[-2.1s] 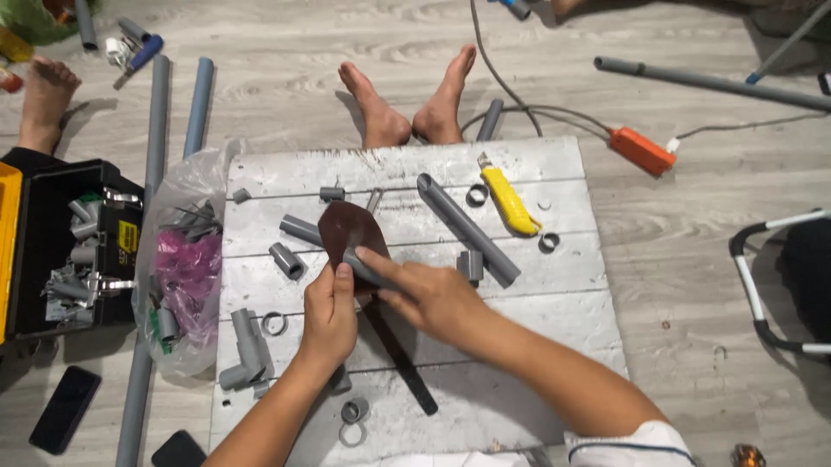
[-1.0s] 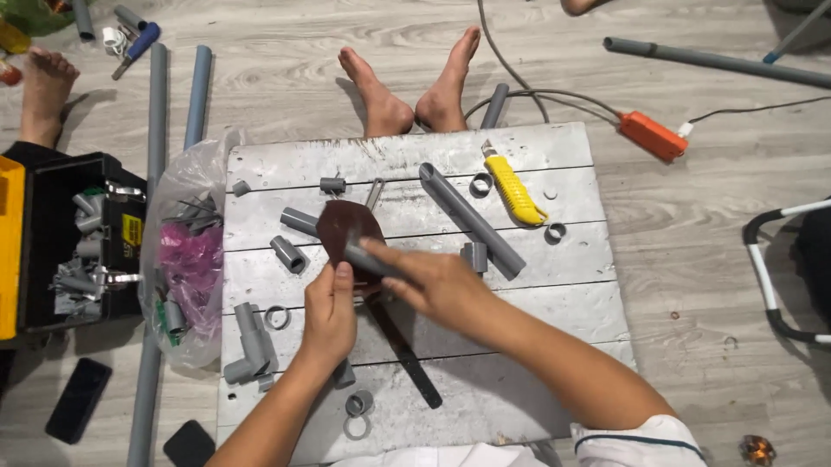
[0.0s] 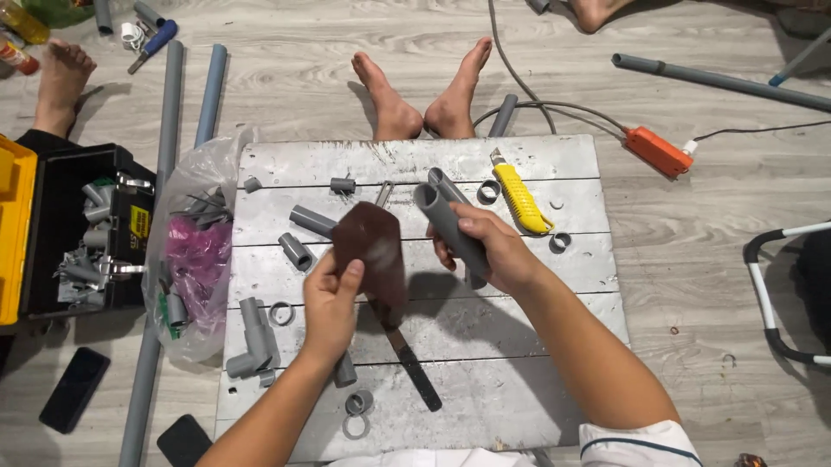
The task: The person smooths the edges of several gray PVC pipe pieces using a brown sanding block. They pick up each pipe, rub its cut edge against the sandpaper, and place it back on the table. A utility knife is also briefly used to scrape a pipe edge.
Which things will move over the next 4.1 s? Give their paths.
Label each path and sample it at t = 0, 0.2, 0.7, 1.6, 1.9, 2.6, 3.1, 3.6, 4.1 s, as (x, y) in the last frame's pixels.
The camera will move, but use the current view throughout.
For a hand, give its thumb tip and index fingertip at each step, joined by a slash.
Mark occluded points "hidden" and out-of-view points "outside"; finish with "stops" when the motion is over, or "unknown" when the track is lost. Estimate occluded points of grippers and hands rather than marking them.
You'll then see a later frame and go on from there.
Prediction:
brown sandpaper sheet: (371, 253) (336, 248) (339, 250) (375, 264) (371, 259) (372, 260) (375, 259) (380, 253) (383, 251)
short gray PVC pipe with angled cut: (451, 231) (442, 240) (414, 267) (401, 261) (398, 264) (401, 261) (403, 256) (396, 270) (393, 274)
left hand: (359, 260)/(369, 248) (337, 264)/(337, 255) (327, 266)/(332, 235) (357, 265)/(386, 255) (353, 262)/(382, 249) (347, 262)/(382, 242) (350, 261)/(387, 241) (353, 263)/(390, 247) (358, 266)/(392, 249)
right hand: (464, 222)/(431, 221) (457, 231)/(426, 249) (424, 266)/(407, 265) (397, 277)/(411, 256) (397, 281)/(412, 261) (401, 274)/(417, 263) (402, 271)/(423, 258) (398, 286)/(418, 268) (395, 292)/(419, 274)

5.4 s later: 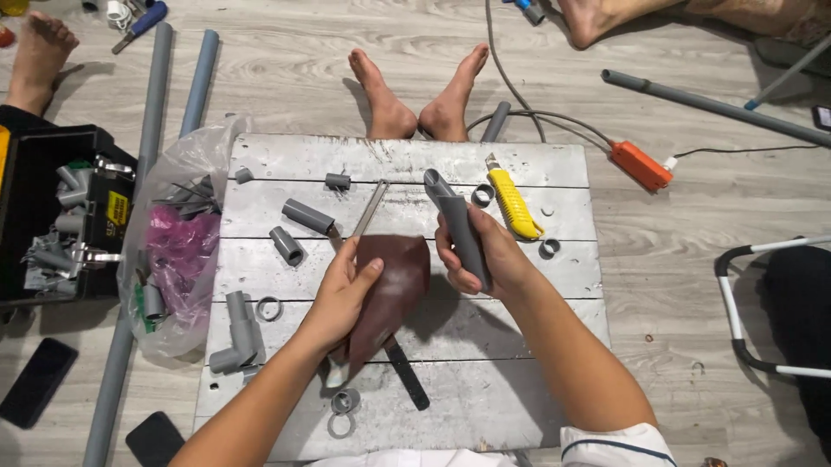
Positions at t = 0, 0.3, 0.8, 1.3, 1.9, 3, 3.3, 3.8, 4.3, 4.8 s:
brown sandpaper sheet: (390, 288) (407, 313) (412, 301) (404, 293) (408, 286) (402, 300) (398, 300) (413, 279) (400, 299) (403, 302)
short gray PVC pipe with angled cut: (465, 241) (441, 239) (456, 243) (431, 285) (415, 304) (428, 296) (401, 295) (404, 321) (435, 313) (438, 313)
left hand: (379, 261)/(385, 240) (394, 291)/(400, 256) (399, 319)/(404, 275) (400, 307)/(402, 256) (397, 312)/(404, 261) (403, 314)/(405, 265) (400, 314)/(405, 264) (390, 317)/(411, 265) (406, 325)/(412, 265) (405, 328)/(412, 266)
right hand: (479, 199)/(444, 224) (437, 253)/(437, 226) (451, 253)/(457, 236) (440, 302)/(436, 274) (428, 320)/(414, 297) (430, 314)/(430, 314) (414, 310)/(407, 301) (379, 324)/(379, 308) (407, 314)/(409, 302) (409, 314)/(414, 300)

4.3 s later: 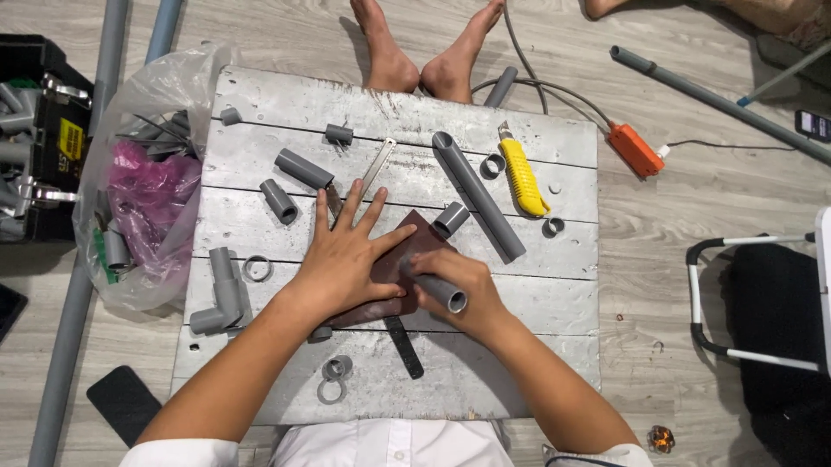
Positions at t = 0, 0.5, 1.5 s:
short gray PVC pipe with angled cut: (439, 288) (444, 289) (451, 303)
right hand: (409, 287)/(412, 274) (413, 289)/(417, 273) (423, 309)/(424, 298)

